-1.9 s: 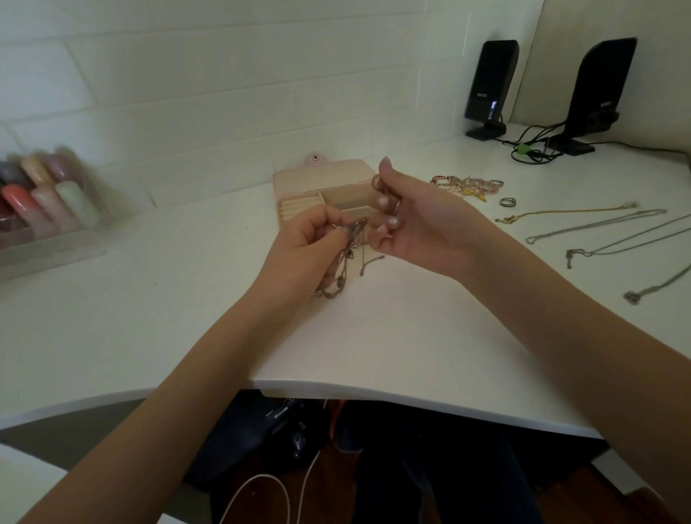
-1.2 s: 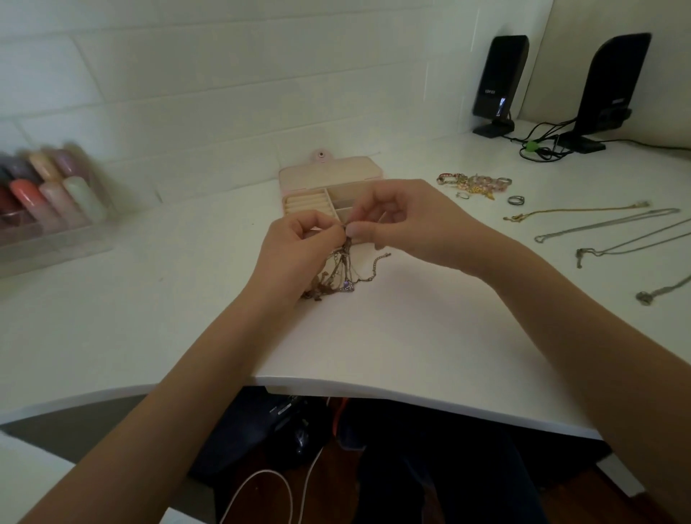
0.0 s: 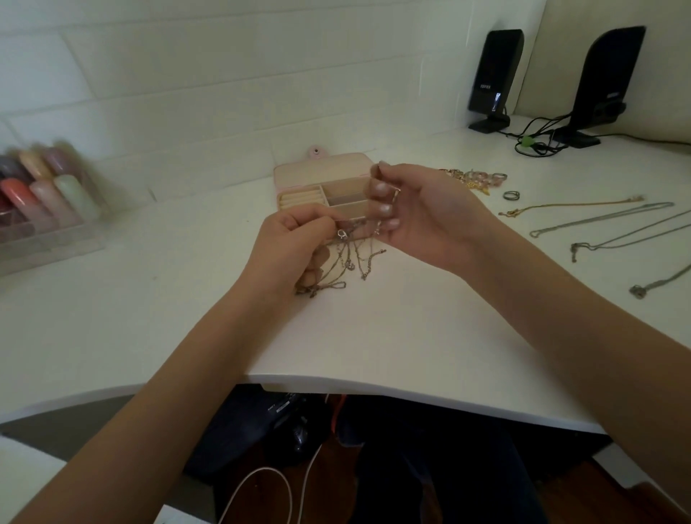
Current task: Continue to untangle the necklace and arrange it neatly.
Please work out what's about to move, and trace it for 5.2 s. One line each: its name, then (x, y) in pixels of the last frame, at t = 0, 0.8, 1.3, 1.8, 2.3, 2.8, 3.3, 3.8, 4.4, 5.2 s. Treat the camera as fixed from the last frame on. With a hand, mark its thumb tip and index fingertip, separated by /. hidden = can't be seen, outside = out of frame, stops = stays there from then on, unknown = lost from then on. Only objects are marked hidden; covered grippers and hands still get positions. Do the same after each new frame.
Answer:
left hand: (331, 232)/(349, 231) (348, 226)/(355, 235) (339, 222)/(354, 231) (354, 218)/(352, 224) (319, 197)/(324, 217) (297, 189)/(311, 207) (290, 195)/(305, 175) (350, 220)/(349, 223) (319, 203)/(328, 205) (334, 207)/(337, 208)
right hand: (372, 174)/(378, 179) (365, 197)/(344, 158) (402, 190)/(386, 120) (392, 203)/(350, 173) (361, 207)/(360, 220) (353, 224)/(358, 233) (363, 212)/(368, 219) (350, 207)/(366, 218) (350, 199)/(343, 210) (353, 183)/(362, 211)

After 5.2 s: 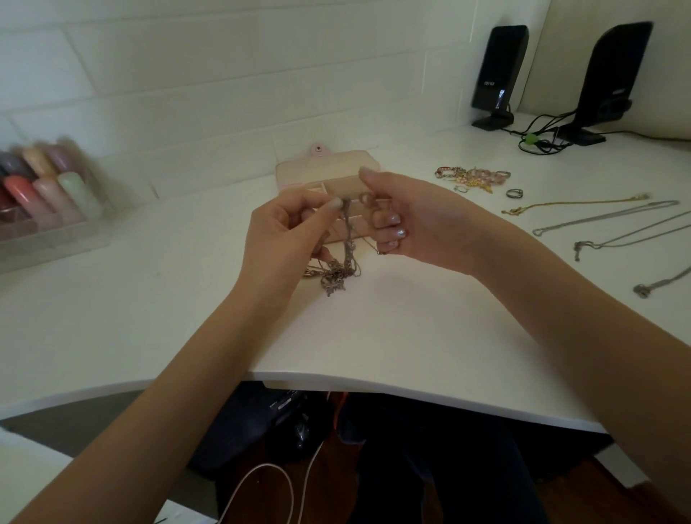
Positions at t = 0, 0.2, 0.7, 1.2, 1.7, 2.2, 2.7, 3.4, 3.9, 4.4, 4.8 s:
tangled bunch of chain necklaces: (344, 256) (344, 254) (346, 255) (344, 252) (329, 247) (305, 245) (297, 256) (307, 265) (298, 266) (296, 258) (292, 258)
left hand: (336, 205)/(339, 206) (330, 202)/(338, 212) (340, 212)/(334, 231) (329, 214)/(322, 218) (304, 226)/(324, 216) (301, 203)/(317, 213) (300, 211)/(332, 212) (322, 224)/(357, 193) (298, 224)/(301, 185) (282, 188)/(310, 203) (270, 199)/(298, 204)
right hand: (355, 181)/(363, 209) (351, 216)/(343, 208) (354, 201)/(365, 208) (349, 190)/(380, 209) (363, 181)/(346, 189) (374, 183)/(370, 180) (381, 223)/(381, 219) (359, 190)/(360, 208) (428, 136)/(421, 148) (392, 223)/(407, 245) (378, 225)/(404, 259)

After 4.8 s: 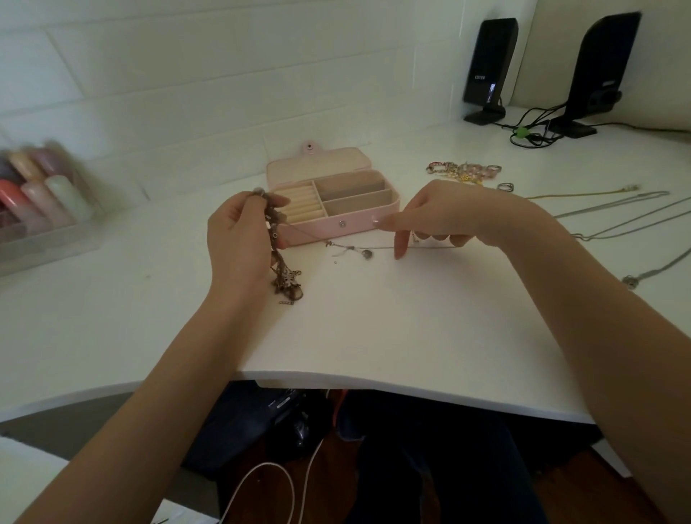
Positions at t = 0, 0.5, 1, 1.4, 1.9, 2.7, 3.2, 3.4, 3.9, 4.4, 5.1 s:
tangled bunch of chain necklaces: (282, 257) (305, 253) (276, 260) (268, 265) (268, 268) (270, 268) (296, 275) (315, 265) (315, 262) (320, 262) (334, 247)
left hand: (258, 199)/(287, 203) (283, 182)/(310, 207) (260, 170)/(275, 201) (232, 178)/(255, 200) (232, 177)/(251, 202) (244, 186)/(261, 204) (281, 220)/(290, 220) (297, 225)/(298, 220) (328, 212)/(341, 210) (335, 216)/(344, 224) (339, 219)/(353, 232)
right hand: (367, 222)/(394, 255) (338, 244)/(338, 234) (347, 199)/(350, 211) (354, 204)/(347, 227) (355, 203)/(352, 232) (362, 203)/(353, 220) (364, 204)/(353, 222) (359, 203)/(350, 222) (365, 195)/(356, 213) (368, 194)/(358, 210) (339, 222)/(333, 220)

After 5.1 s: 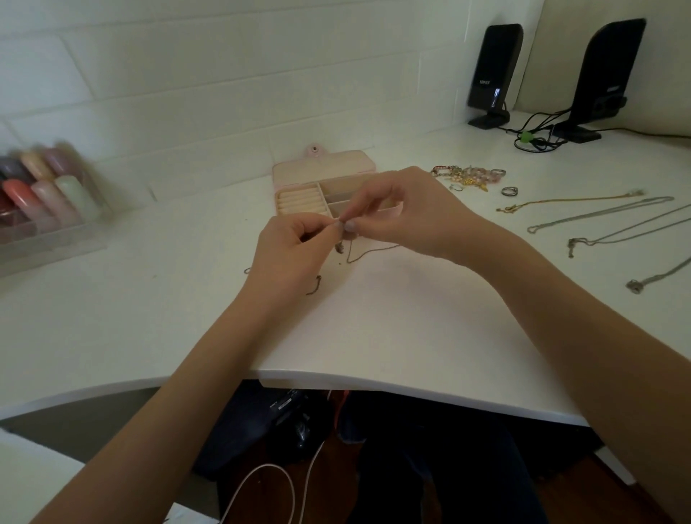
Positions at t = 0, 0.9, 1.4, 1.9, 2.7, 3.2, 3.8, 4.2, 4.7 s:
left hand: (345, 220)/(358, 234) (339, 230)/(355, 247) (332, 224)/(345, 224) (339, 221)/(340, 237) (345, 231)/(339, 244) (339, 233)/(336, 246) (341, 228)/(333, 243) (340, 223)/(333, 243) (339, 230)/(336, 242)
right hand: (344, 223)/(339, 222) (351, 216)/(354, 214) (367, 212)/(363, 220) (371, 225)/(368, 237) (350, 236)/(353, 233) (358, 223)/(366, 222) (354, 236)/(352, 237) (346, 233)/(345, 237) (353, 234)/(354, 239)

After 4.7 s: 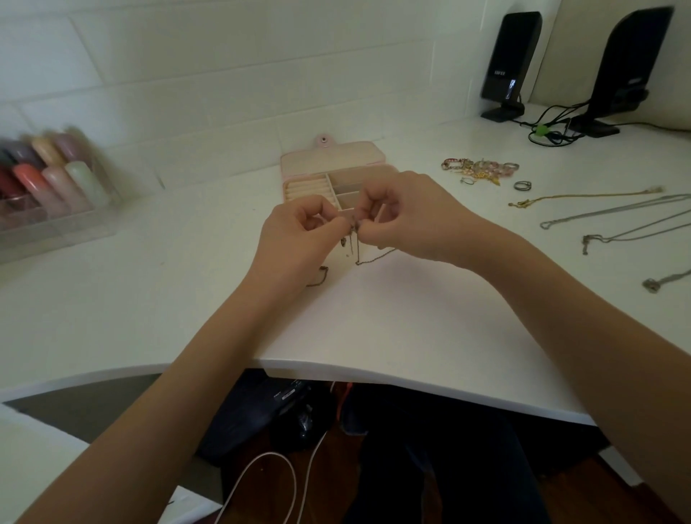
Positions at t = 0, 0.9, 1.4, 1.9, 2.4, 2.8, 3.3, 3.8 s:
tangled bunch of chain necklaces: (345, 242) (349, 237) (334, 249) (347, 230) (348, 227) (350, 225) (326, 243) (321, 251)
left hand: (347, 222)/(344, 233) (340, 211)/(356, 228) (350, 214)/(346, 226) (342, 214)/(340, 224) (342, 209)/(344, 220) (341, 213)/(345, 219) (328, 206)/(323, 214) (333, 203)/(323, 217)
right hand: (361, 226)/(363, 231) (357, 222)/(354, 226) (353, 212)/(355, 216) (351, 213)/(354, 216) (353, 210)/(355, 210) (354, 213)/(346, 211) (352, 200)/(361, 208) (367, 177)/(371, 188)

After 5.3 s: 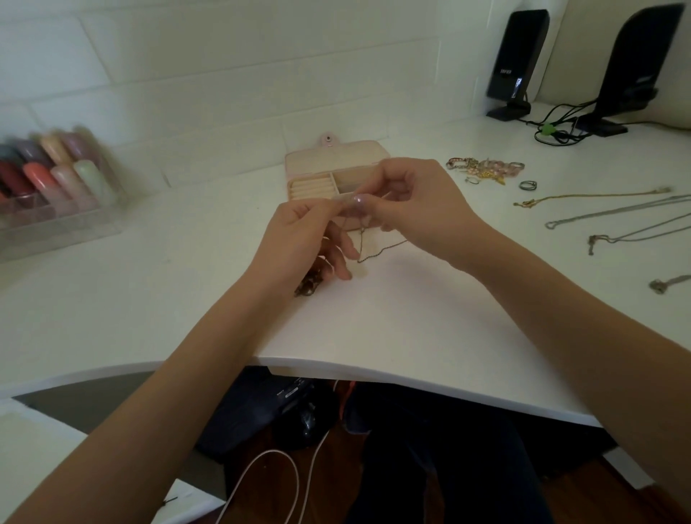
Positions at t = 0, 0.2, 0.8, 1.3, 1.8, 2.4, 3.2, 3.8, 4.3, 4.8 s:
tangled bunch of chain necklaces: (333, 248) (340, 240) (326, 242) (322, 257) (310, 262) (341, 256) (343, 258) (327, 273) (307, 264) (298, 258)
left hand: (341, 197)/(364, 220) (350, 206)/(359, 214) (320, 188)/(330, 208) (315, 183)/(327, 202) (299, 168)/(308, 198) (315, 171)/(345, 131) (346, 192)/(352, 141) (329, 242)/(339, 154) (283, 220)/(308, 180) (292, 188)/(290, 186)
right hand: (354, 201)/(359, 201) (379, 163)/(387, 170) (384, 162)/(387, 173) (396, 149)/(398, 160) (402, 137)/(406, 146) (414, 134)/(412, 141) (427, 115)/(426, 128) (418, 141)/(421, 149) (421, 143)/(423, 150) (422, 161)/(424, 166)

